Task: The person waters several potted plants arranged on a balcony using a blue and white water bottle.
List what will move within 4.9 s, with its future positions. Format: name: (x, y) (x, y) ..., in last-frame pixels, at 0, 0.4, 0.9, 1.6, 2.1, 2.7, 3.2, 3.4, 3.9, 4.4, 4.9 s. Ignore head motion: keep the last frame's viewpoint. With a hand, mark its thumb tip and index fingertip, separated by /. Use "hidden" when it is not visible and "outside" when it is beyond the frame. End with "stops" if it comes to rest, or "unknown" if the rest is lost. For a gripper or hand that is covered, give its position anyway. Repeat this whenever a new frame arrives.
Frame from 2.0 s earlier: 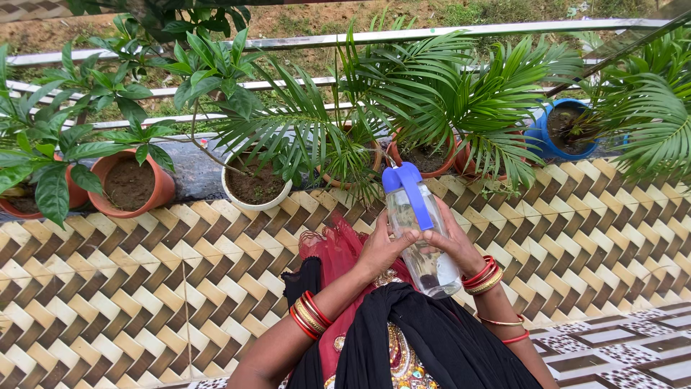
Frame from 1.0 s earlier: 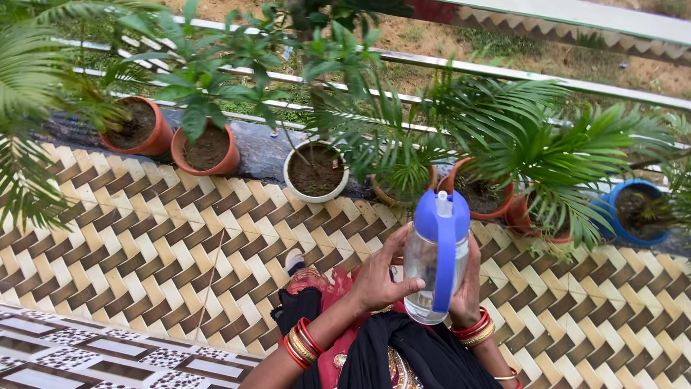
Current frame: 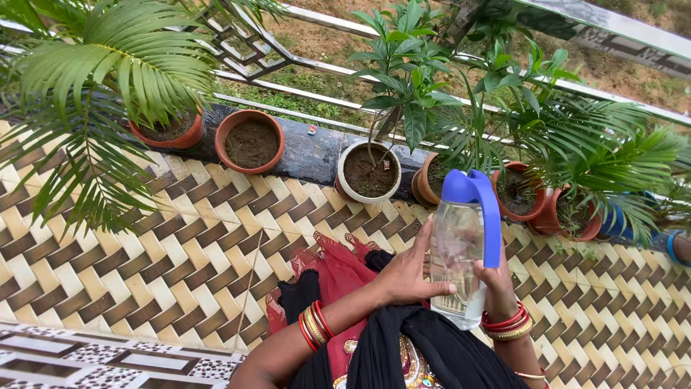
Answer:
clear water bottle with blue lid and handle: (464, 246) (449, 245) (443, 244) (439, 246) (460, 235) (390, 247) (309, 272) (285, 298) (265, 329) (247, 288) (293, 266)
left hand: (454, 291)/(426, 214) (443, 273)/(416, 214) (437, 270)/(411, 217) (436, 272)/(410, 219) (445, 285)/(427, 207) (390, 303)/(360, 225) (330, 329)/(273, 254) (315, 351)/(254, 284) (309, 354)/(241, 324) (274, 328)/(226, 283) (289, 324)/(271, 235)
right hand: (478, 264)/(480, 220) (462, 246)/(460, 218) (453, 244)/(452, 217) (450, 247)/(452, 216) (453, 271)/(497, 211) (394, 283)/(419, 214) (311, 312)/(328, 229) (302, 336)/(298, 250) (297, 380)/(264, 282) (261, 339)/(267, 244) (287, 301)/(330, 235)

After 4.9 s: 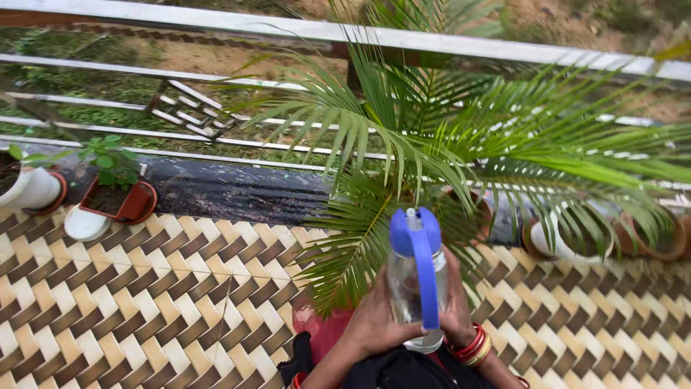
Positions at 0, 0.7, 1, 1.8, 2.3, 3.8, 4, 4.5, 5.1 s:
clear water bottle with blue lid and handle: (417, 277) (402, 258) (400, 257) (430, 261) (434, 256) (436, 256) (437, 257) (434, 259) (430, 260)
left hand: (429, 330)/(390, 252) (410, 300)/(384, 252) (409, 291)/(379, 247) (437, 293)/(412, 247) (440, 285)/(410, 247) (445, 282)/(447, 265) (447, 285)/(447, 261) (440, 284)/(429, 253) (437, 308)/(409, 245)
right hand: (423, 308)/(440, 245) (402, 278)/(424, 226) (403, 272)/(416, 223) (436, 268)/(449, 229) (440, 260)/(452, 226) (443, 258)/(445, 239) (440, 262)/(451, 227) (437, 259)/(449, 228) (426, 285)/(453, 228)

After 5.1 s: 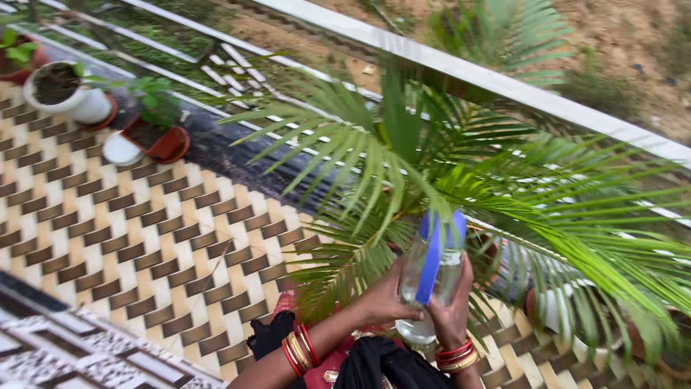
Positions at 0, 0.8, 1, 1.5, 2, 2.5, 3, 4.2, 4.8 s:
clear water bottle with blue lid and handle: (432, 272) (415, 310) (368, 344) outside outside outside (382, 342) (404, 313) (399, 318)
left hand: (424, 318)/(415, 252) (435, 364)/(377, 297) (406, 386)/(341, 338) outside outside outside/(330, 382) outside/(340, 330) (394, 356)/(391, 291) (395, 351)/(391, 294)
right hand: (423, 293)/(463, 250) (418, 357)/(437, 280) (387, 388)/(384, 301) outside/(319, 358) outside/(327, 369) outside/(379, 346) outside/(410, 305) (393, 337)/(431, 286) (394, 330)/(421, 288)

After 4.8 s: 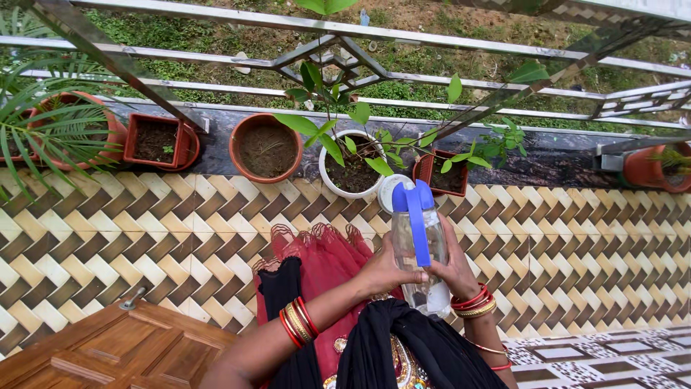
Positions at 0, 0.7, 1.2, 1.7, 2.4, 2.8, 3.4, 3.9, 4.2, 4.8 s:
clear water bottle with blue lid and handle: (420, 247) (418, 251) (420, 251) (421, 253) (418, 256) (414, 274) (435, 353) (397, 368) (355, 345) (331, 250)
left hand: (426, 279)/(402, 226) (428, 281)/(421, 242) (428, 278)/(409, 239) (428, 280)/(401, 241) (422, 298)/(388, 230) (435, 313)/(375, 256) (464, 369)/(401, 352) (434, 368)/(377, 358) (392, 344)/(339, 330) (348, 294)/(298, 231)
right hand: (423, 262)/(434, 211) (421, 265)/(428, 215) (424, 264)/(432, 215) (424, 265)/(435, 218) (413, 294)/(438, 221) (429, 313)/(420, 230) (468, 388)/(421, 308) outside/(377, 328) (408, 367)/(343, 299) (344, 297)/(349, 207)

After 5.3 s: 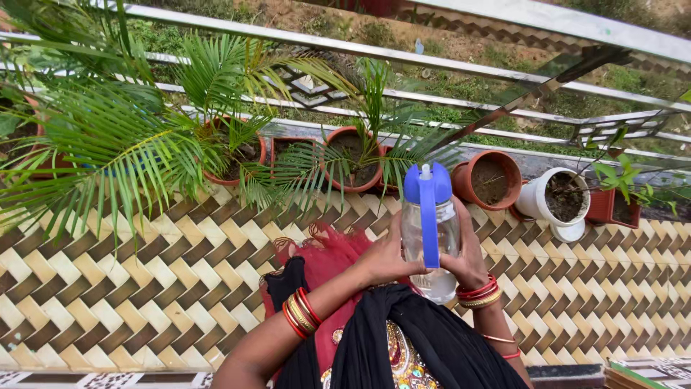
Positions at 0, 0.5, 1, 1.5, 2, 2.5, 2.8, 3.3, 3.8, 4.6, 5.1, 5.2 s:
clear water bottle with blue lid and handle: (431, 231) (425, 230) (424, 233) (422, 234) (422, 235) (421, 235) (435, 225) (437, 228) (430, 226) (415, 215) (401, 209) (401, 210)
left hand: (430, 269)/(402, 205) (427, 259)/(401, 205) (426, 252)/(397, 214) (425, 248)/(411, 222) (424, 249)/(406, 219) (423, 250)/(404, 219) (430, 260)/(410, 202) (433, 265)/(408, 208) (432, 269)/(394, 209) (422, 255)/(387, 196) (410, 238)/(373, 195) (408, 237)/(376, 199)
right hand: (430, 255)/(449, 195) (427, 243)/(441, 193) (430, 238)/(441, 198) (429, 235)/(440, 202) (428, 236)/(436, 202) (426, 237)/(430, 201) (429, 255)/(458, 198) (436, 264)/(454, 200) (433, 257)/(446, 190) (418, 239)/(429, 173) (405, 220)/(407, 165) (405, 220)/(405, 167)

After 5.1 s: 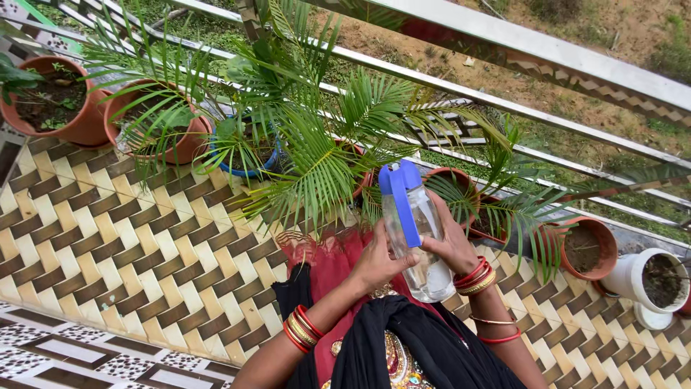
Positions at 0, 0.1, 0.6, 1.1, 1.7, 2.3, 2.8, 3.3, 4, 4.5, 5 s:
clear water bottle with blue lid and handle: (415, 230) (414, 231) (414, 232) (412, 235) (412, 237) (418, 240) (389, 240) (305, 247) (188, 267) (188, 260) (364, 240)
left hand: (420, 258)/(389, 214) (418, 257)/(392, 218) (419, 252)/(393, 218) (416, 253)/(393, 225) (416, 253)/(397, 228) (420, 255)/(398, 234) (391, 278)/(358, 222) (309, 292)/(276, 232) (230, 298)/(163, 268) (232, 289)/(179, 256) (360, 277)/(345, 216)
right hand: (416, 240)/(424, 189) (417, 241)/(422, 191) (419, 235)/(422, 195) (417, 236)/(421, 199) (415, 236)/(420, 201) (419, 237)/(424, 203) (383, 267)/(407, 203) (310, 276)/(322, 209) (196, 307)/(190, 223) (195, 301)/(192, 214) (355, 267)/(385, 205)

